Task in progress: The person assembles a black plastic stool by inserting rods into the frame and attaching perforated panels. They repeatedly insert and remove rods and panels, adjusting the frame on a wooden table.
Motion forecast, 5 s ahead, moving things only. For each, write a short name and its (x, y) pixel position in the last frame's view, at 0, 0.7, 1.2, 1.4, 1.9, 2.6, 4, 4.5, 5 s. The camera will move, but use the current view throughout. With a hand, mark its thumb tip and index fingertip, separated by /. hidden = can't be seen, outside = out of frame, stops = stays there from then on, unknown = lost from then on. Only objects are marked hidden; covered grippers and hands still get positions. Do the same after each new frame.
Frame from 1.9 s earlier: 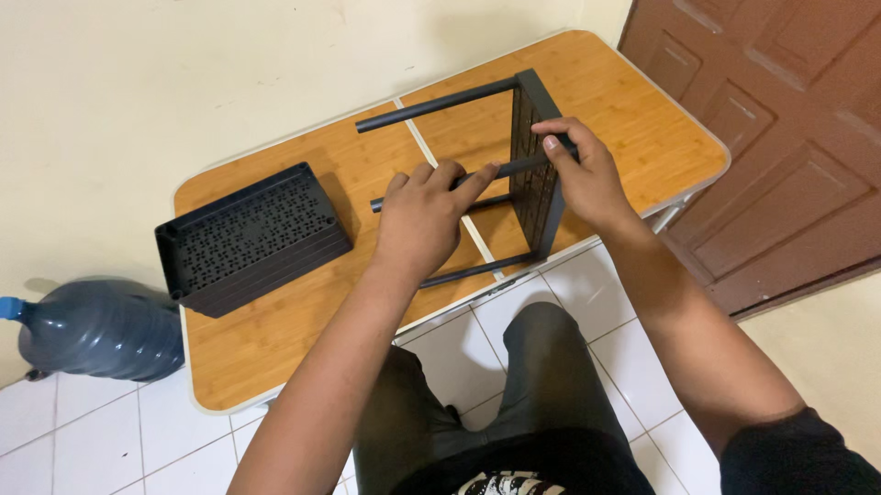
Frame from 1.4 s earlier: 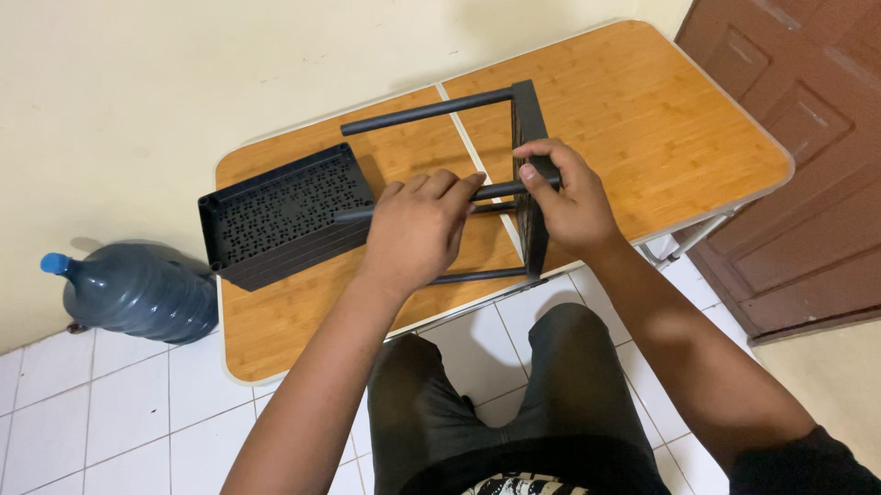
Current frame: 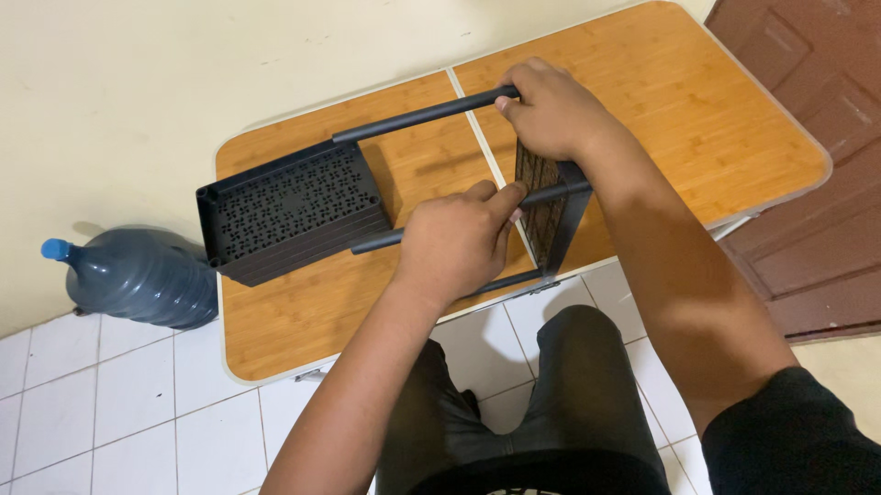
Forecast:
left hand: (515, 215)/(519, 193) (526, 230)/(503, 210) (488, 221)/(499, 210) (486, 224)/(499, 209) (481, 223)/(501, 208) (483, 231)/(501, 224) (493, 210)/(496, 212) (489, 217)/(504, 214) (495, 217)/(498, 208)
right hand: (500, 100)/(503, 86) (504, 90)/(497, 89) (506, 101)/(499, 90) (503, 105)/(502, 94) (503, 100)/(499, 95) (502, 100)/(497, 93) (495, 103)/(492, 97) (504, 88)/(491, 87) (524, 87)/(503, 86)

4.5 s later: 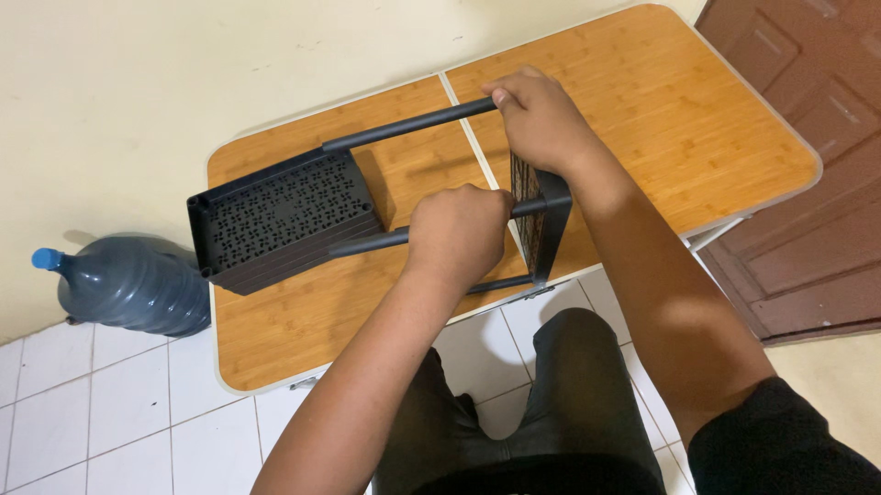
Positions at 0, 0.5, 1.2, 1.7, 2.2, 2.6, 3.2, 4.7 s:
left hand: (485, 221)/(499, 218) (490, 220)/(493, 211) (510, 207)/(505, 211) (503, 209)/(500, 215) (505, 213)/(505, 215) (506, 217)/(515, 216) (500, 222)/(505, 221) (507, 230)/(510, 200)
right hand: (498, 90)/(485, 89) (518, 88)/(497, 88) (517, 90)/(495, 92) (515, 92)/(494, 94) (514, 92)/(494, 94) (515, 91)/(494, 93) (514, 91)/(494, 92) (508, 91)/(490, 91)

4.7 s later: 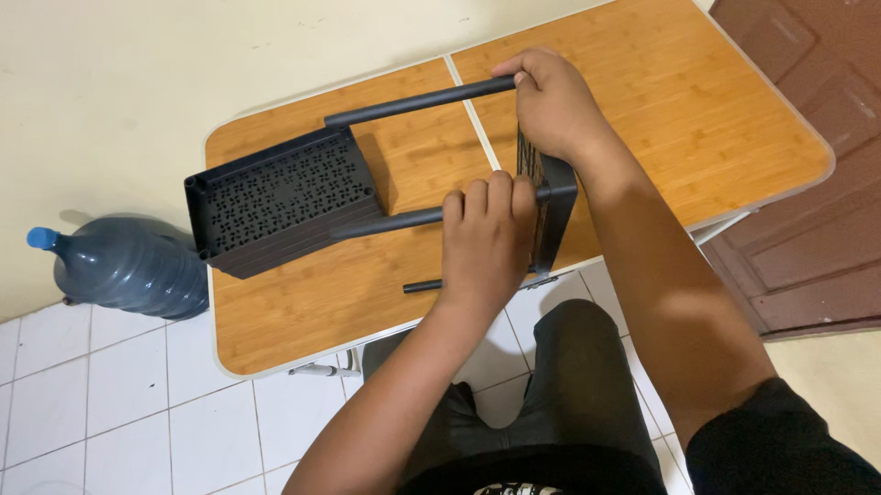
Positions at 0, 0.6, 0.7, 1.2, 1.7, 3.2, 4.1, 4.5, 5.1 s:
left hand: (515, 217)/(519, 186) (508, 203)/(509, 200) (507, 202)/(508, 199) (507, 204)/(508, 202) (513, 217)/(516, 206) (521, 214)/(532, 183) (530, 210)/(532, 186) (530, 207)/(530, 188) (537, 197)/(537, 193)

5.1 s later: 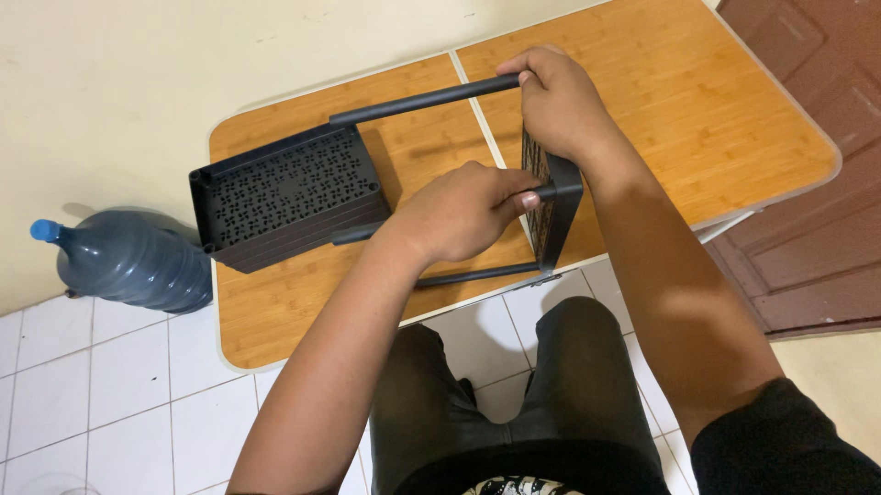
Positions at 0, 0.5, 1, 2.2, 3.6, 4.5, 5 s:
black plastic rod: (445, 213) (441, 203) (437, 201) (434, 200) (408, 210) (382, 213) (307, 209)
left hand: (535, 198)/(536, 194) (520, 210)/(503, 185) (527, 202)/(508, 186) (512, 209)/(490, 191) (457, 203)/(456, 195) (391, 223)/(393, 208) (270, 230)/(249, 216)
right hand: (524, 72)/(505, 72) (525, 72)/(506, 71) (523, 70)/(505, 67) (525, 67)/(507, 66) (503, 86)/(507, 75) (427, 205)/(418, 187) (397, 193)/(386, 179)

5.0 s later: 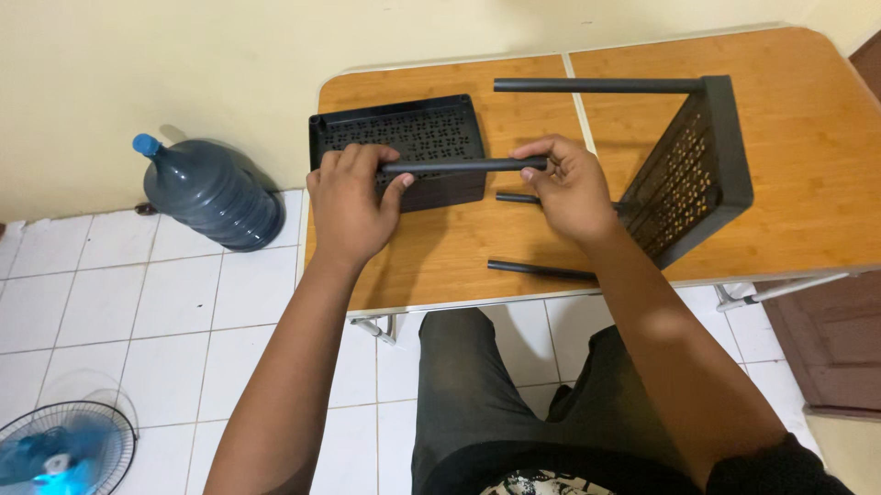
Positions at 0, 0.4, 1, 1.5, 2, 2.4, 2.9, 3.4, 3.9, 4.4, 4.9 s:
black perforated panel with rod legs: (681, 176) (681, 176) (681, 176) (681, 176) (681, 176) (681, 176) (681, 176) (681, 176) (681, 176) (679, 200) (699, 205)
black plastic rod: (440, 166) (403, 174) (399, 188) (400, 189) hidden hidden hidden hidden hidden hidden hidden
left hand: (408, 177)/(393, 159) (359, 186)/(353, 172) (359, 187)/(362, 185) (358, 186)/(358, 186) (396, 181)/(385, 158) (448, 166)/(439, 135) (506, 165)/(498, 125) (563, 162)/(563, 119) (604, 198)/(616, 159) (619, 144)/(634, 92) (623, 126)/(646, 103)
right hand: (522, 173)/(516, 156) (471, 174)/(461, 161) (460, 175)/(454, 175) (452, 184)/(455, 171) (484, 195)/(490, 158) (520, 193)/(535, 152) (552, 197)/(574, 143) (660, 131)/(714, 61) (728, 140)/(755, 96) (683, 124)/(720, 76) (695, 162)/(732, 81)

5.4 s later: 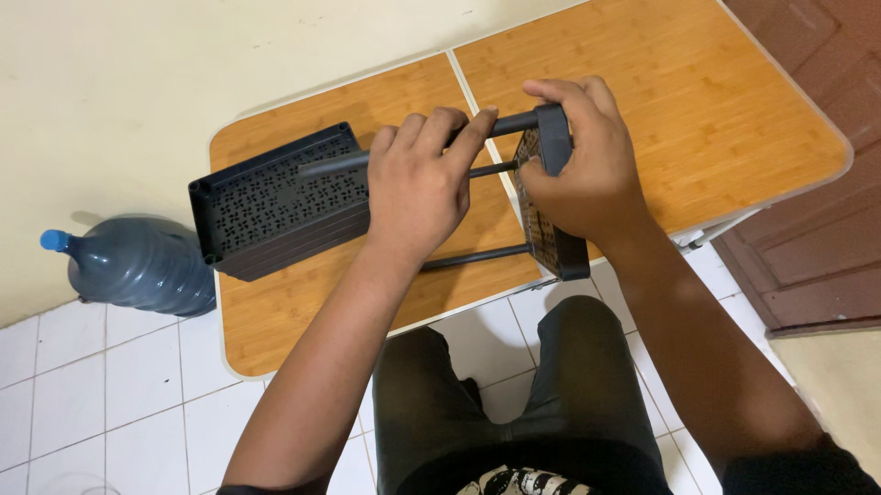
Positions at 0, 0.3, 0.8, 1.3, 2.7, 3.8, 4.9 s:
black perforated panel with rod legs: (548, 199) (550, 218) (548, 224) (548, 223) (549, 232) (551, 238) (556, 235)
left hand: (457, 155)/(488, 111) (469, 161)/(495, 124) (491, 166)/(498, 139) (500, 166)/(504, 142) (496, 170)/(496, 157) (490, 178)/(491, 173) (484, 181)/(497, 149)
right hand: (537, 157)/(530, 85) (523, 154)/(525, 131) (536, 157)/(530, 138) (537, 157)/(531, 142) (521, 161)/(535, 140) (499, 178)/(529, 149) (515, 172)/(543, 143)

